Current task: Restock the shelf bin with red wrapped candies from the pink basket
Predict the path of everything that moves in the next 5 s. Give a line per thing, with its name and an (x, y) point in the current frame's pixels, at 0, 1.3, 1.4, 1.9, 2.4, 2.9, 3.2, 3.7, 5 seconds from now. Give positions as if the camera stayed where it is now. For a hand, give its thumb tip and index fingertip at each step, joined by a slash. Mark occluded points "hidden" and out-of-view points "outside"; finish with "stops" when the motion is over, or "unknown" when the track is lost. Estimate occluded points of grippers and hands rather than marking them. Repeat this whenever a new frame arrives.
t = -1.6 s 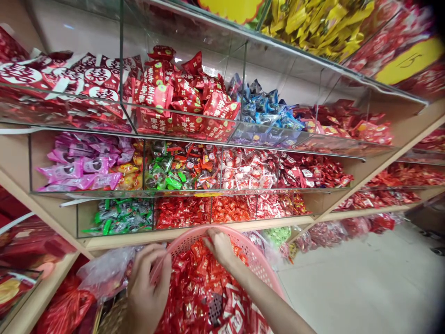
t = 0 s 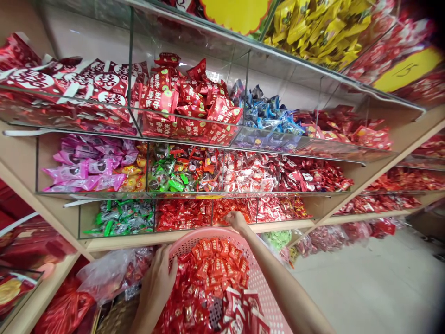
orange-red wrapped candy: hidden hidden hidden hidden hidden (235, 218) (229, 231) (224, 237) (227, 248)

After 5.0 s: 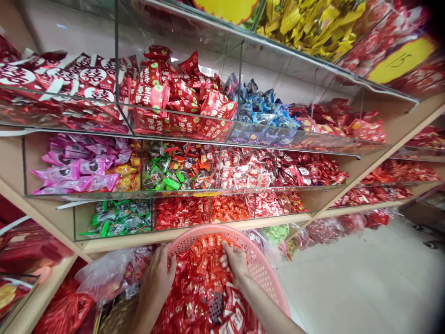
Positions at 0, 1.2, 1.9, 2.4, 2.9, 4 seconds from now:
orange-red wrapped candy: hidden hidden (239, 243) (215, 255) (210, 250) hidden
left hand: (173, 256)/(171, 244) (172, 257)/(171, 245) (173, 256)/(171, 244) (173, 257)/(172, 244) (200, 272)/(201, 276) (209, 279)/(210, 283)
right hand: (223, 239)/(225, 253) (232, 212)/(230, 212) (238, 240)/(237, 244) (215, 258)/(217, 265) (213, 254)/(213, 261) (219, 260)/(216, 262)

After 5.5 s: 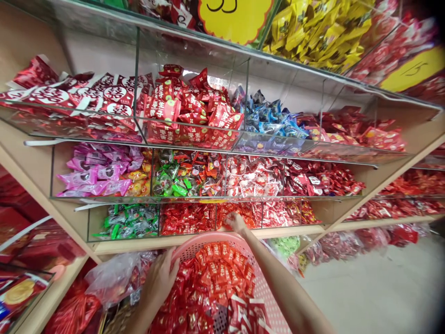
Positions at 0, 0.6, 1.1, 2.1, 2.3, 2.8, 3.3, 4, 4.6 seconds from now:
orange-red wrapped candy: hidden (247, 254) (241, 261) (231, 273) (231, 274) hidden hidden hidden hidden

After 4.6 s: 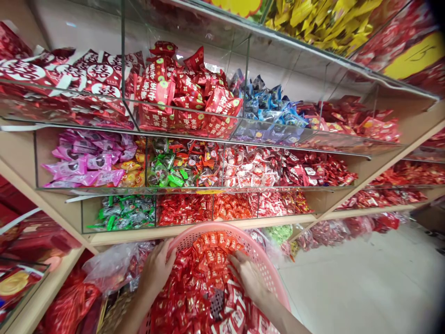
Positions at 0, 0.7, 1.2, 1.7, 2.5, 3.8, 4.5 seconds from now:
orange-red wrapped candy: hidden hidden hidden hidden (251, 251) (240, 279) (236, 274)
right hand: (230, 262)/(225, 258) (229, 214)/(229, 213) unknown

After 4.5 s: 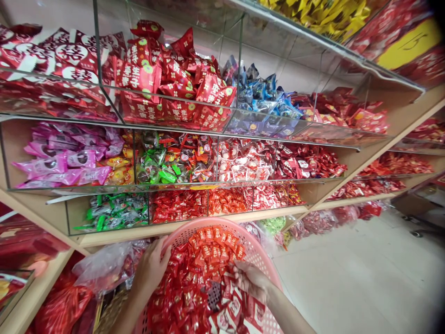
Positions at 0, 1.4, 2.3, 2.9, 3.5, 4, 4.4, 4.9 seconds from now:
orange-red wrapped candy: hidden hidden hidden hidden (212, 261) (217, 283) (221, 289) (229, 276)
left hand: (169, 246)/(170, 237) (168, 246)/(169, 237) (168, 246)/(169, 237) (168, 247)/(168, 237) (205, 259)/(206, 257) (211, 279)/(209, 289) (214, 285)/(211, 296) (227, 273)/(222, 280)
right hand: (232, 260)/(235, 265) (223, 266)/(224, 273) (243, 207)/(242, 206) (240, 207)/(244, 207) (213, 267)/(211, 258) (223, 287)/(216, 301) (231, 290)/(230, 309) (253, 276)/(249, 272)

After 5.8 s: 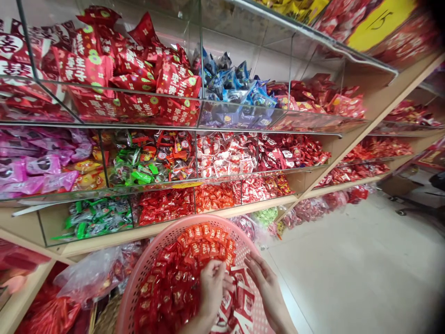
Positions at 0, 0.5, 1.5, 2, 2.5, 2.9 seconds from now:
orange-red wrapped candy: hidden hidden hidden hidden (229, 212) (236, 278)
right hand: (249, 261)/(247, 253) (247, 267)/(245, 260) (229, 202)/(231, 200) (231, 205)/(231, 199) (235, 209)/(237, 204) (243, 270)/(240, 257)

